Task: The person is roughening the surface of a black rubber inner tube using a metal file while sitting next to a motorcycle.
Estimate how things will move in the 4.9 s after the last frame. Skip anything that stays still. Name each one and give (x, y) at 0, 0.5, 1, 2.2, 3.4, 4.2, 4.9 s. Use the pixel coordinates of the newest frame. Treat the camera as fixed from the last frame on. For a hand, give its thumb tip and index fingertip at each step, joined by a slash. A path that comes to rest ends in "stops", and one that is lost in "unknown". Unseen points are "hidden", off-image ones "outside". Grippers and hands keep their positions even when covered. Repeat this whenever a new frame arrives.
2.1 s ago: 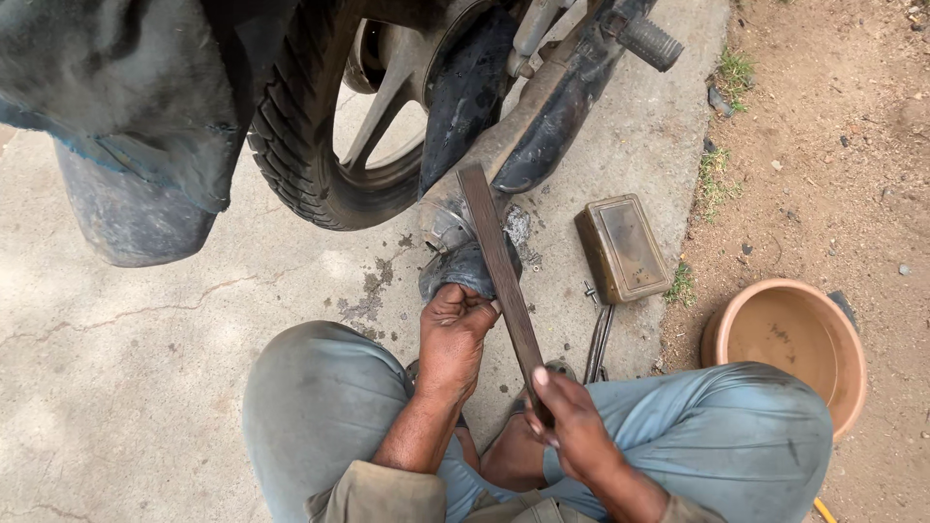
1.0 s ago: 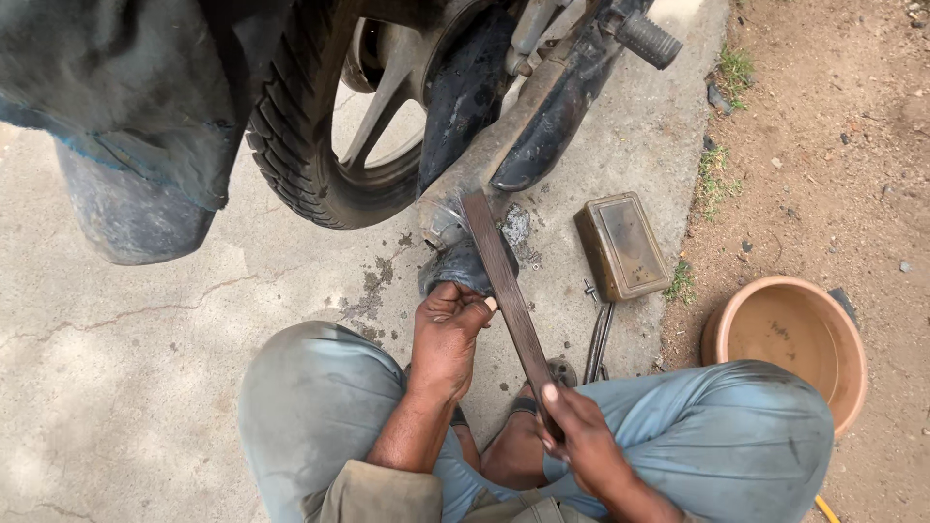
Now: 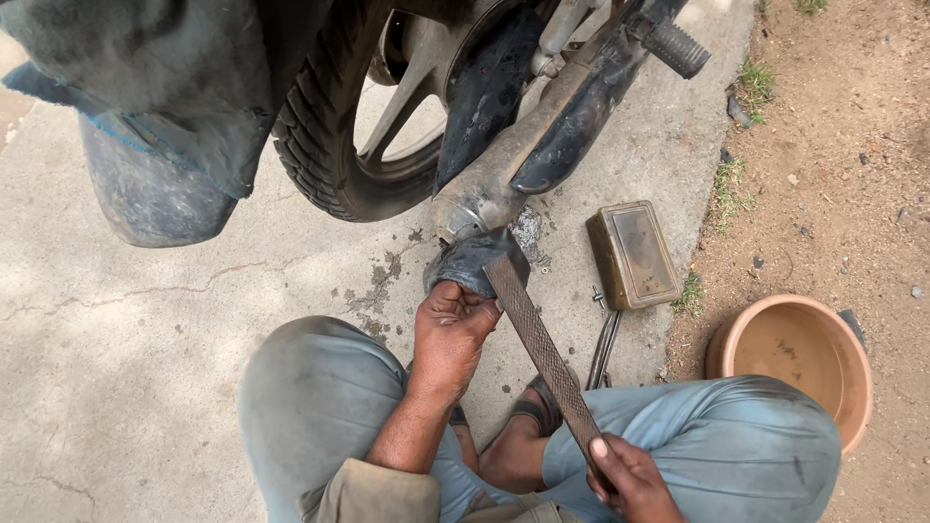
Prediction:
long flat metal file: (546, 360) (539, 314) (498, 209) (526, 328) (534, 358) (483, 256) (491, 280)
black rubber inner tube: (472, 264) (473, 270) (467, 270) (460, 268) (468, 266) (457, 279) (453, 277)
left hand: (497, 310)/(488, 305) (502, 311)/(493, 311) (488, 308)/(479, 302) (485, 303)/(476, 297) (481, 306)/(478, 293) (479, 314)/(477, 302) (438, 278)/(454, 283)
right hand: (597, 437)/(587, 466) (590, 399)/(576, 424) (539, 306)/(530, 336) (576, 403)/(570, 431) (579, 426)/(566, 450) (529, 347)/(523, 377) (534, 354)/(530, 384)

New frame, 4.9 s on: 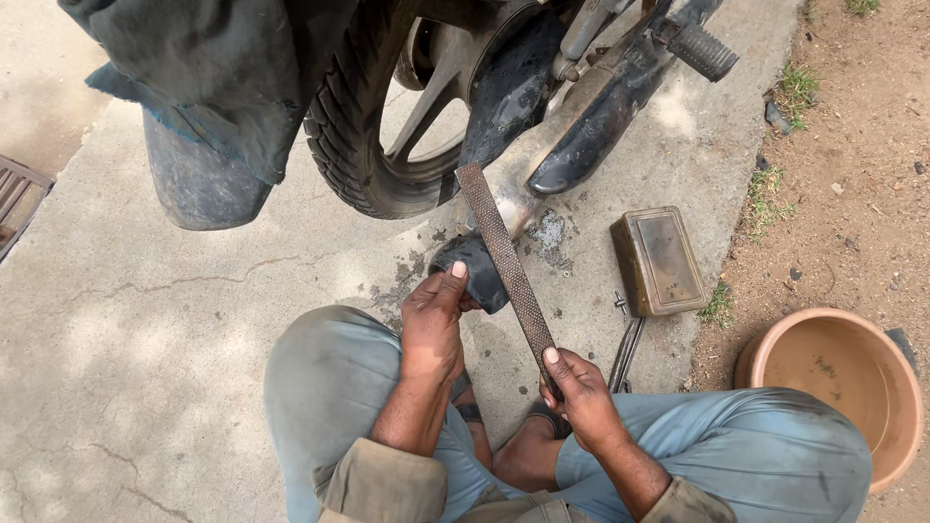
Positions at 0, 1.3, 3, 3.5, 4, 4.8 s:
long flat metal file: (511, 276) (488, 212) hidden hidden (557, 365) (493, 205)
black rubber inner tube: (472, 270) (478, 265) (470, 279) (492, 267) (487, 266) (479, 261)
left hand: (458, 270)/(473, 277) (496, 299)/(491, 288) (490, 294)/(485, 265) (490, 312)/(476, 276) (497, 306)/(488, 288) (500, 297)/(498, 284)
right hand: (551, 352)/(546, 382) (535, 318)/(527, 344) unknown

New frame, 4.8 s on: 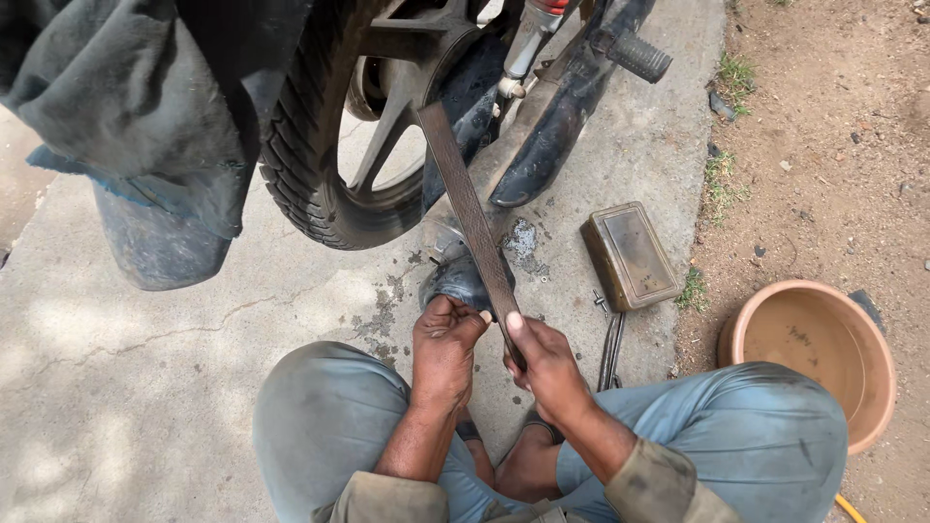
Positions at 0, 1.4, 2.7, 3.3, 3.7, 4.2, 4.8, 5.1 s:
long flat metal file: (472, 225) (534, 334) (526, 333) (513, 311) (497, 268) (533, 340) (531, 358) (465, 242)
right hand: (516, 320)/(509, 348) (585, 411)/(580, 442) (568, 416)/(559, 441) (555, 391)/(548, 414) (538, 345)/(534, 374) (593, 415)/(591, 442) (583, 415)/(577, 443) (515, 336)/(510, 365)

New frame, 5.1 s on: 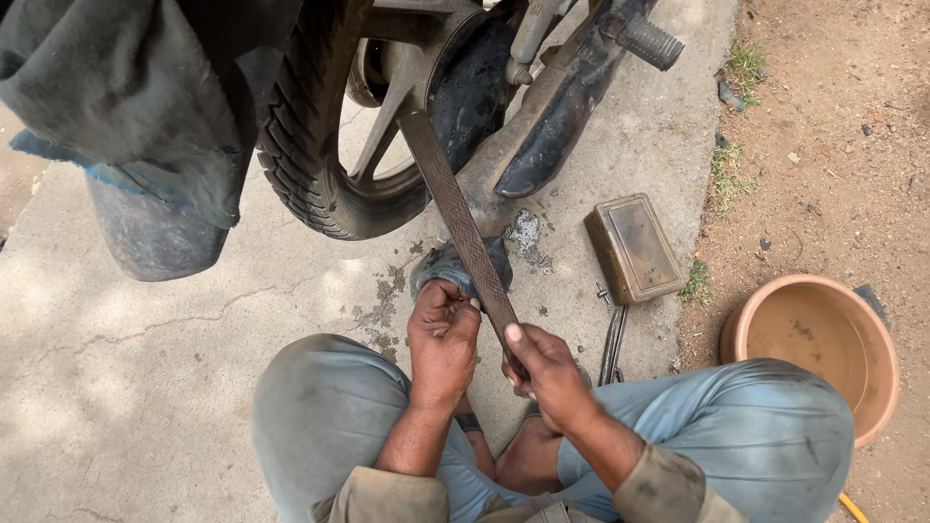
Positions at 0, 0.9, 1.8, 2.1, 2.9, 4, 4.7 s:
long flat metal file: (464, 235) (537, 345) (473, 224) (639, 196) (535, 202) (626, 165) (629, 144)
black rubber inner tube: (458, 269) (467, 275) (473, 291) (489, 290) (495, 308) (488, 278) (470, 252)
left hand: (474, 303)/(471, 300) (485, 310)/(475, 294) (488, 321)/(483, 312) (454, 302)/(482, 309) (478, 273)/(485, 285) (453, 276)/(478, 287) (483, 291)/(469, 245)
right hand: (514, 331)/(509, 360) (592, 418)/(584, 444) (525, 313)/(520, 338) (549, 298)/(546, 309) (525, 310)/(519, 311) (553, 278)/(546, 293) (621, 263)/(610, 240)

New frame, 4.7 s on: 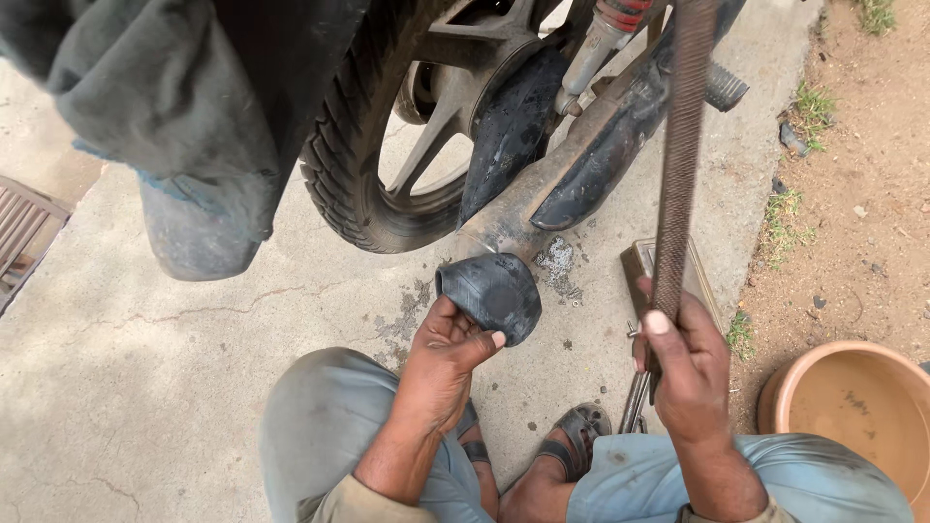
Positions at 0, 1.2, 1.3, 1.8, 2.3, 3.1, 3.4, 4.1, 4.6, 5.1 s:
long flat metal file: (676, 189) (552, 344) (556, 389) (552, 360) (541, 318) (534, 335) (501, 254) (517, 341) (539, 378) (543, 380)
black rubber inner tube: (491, 293) (487, 298) (489, 292) (492, 294) (489, 300) (478, 300) (482, 302) (469, 297) stops
left hand: (502, 337)/(491, 285) (499, 330)/(497, 298) (508, 327)/(505, 298) (504, 328)/(506, 295) (497, 331)/(500, 301) (507, 331)/(506, 303) (498, 333)/(496, 304) (490, 332)/(486, 294) stops
right hand: (658, 321)/(646, 291) (607, 445)/(606, 400) (592, 475)/(590, 430) (602, 458)/(598, 410) (589, 413)/(586, 369) (569, 437)/(571, 391) (541, 350)/(543, 307) (566, 439)/(566, 393) (587, 467)/(584, 419) (602, 466)/(593, 416)

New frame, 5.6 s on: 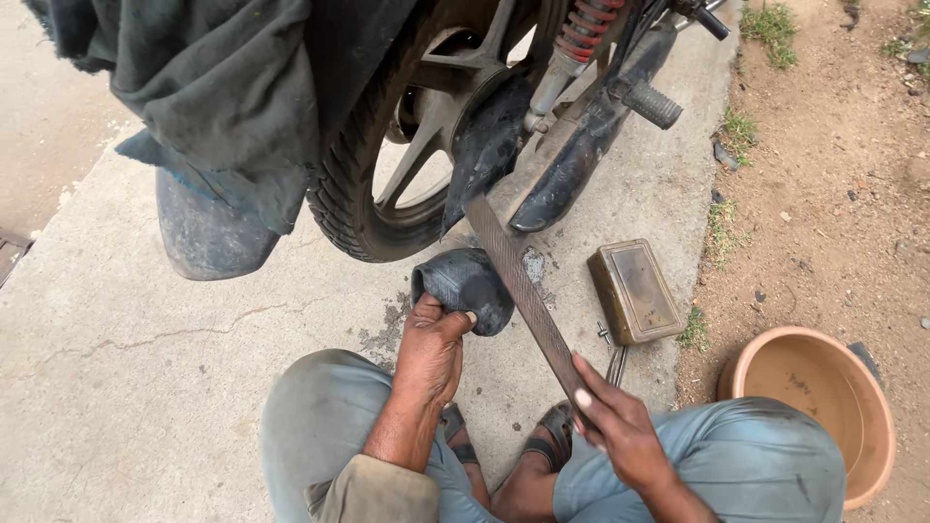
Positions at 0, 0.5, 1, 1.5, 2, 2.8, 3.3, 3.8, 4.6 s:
long flat metal file: (527, 305) (502, 207) (571, 279) (576, 307) (565, 327) stops
translucent brown lidded box: (636, 292) (636, 292) (636, 292) (636, 292) (632, 254) (668, 255) (672, 280) (673, 283) (683, 250)
left hand: (471, 319)/(469, 282) (460, 316)/(457, 283) (419, 280)/(449, 273) (434, 275)/(456, 271) (430, 269)/(451, 270) (428, 266)/(440, 269) (438, 262)/(450, 261) (434, 266)/(446, 265) (438, 268)/(443, 270)
right hand: (581, 398)/(574, 359) (532, 305)/(539, 263) (580, 360)/(569, 373) (571, 357)/(581, 356) (631, 301)/(664, 295) (649, 295)/(669, 313) (643, 313)/(631, 321) (664, 319)/(651, 326) (631, 263)/(633, 257)

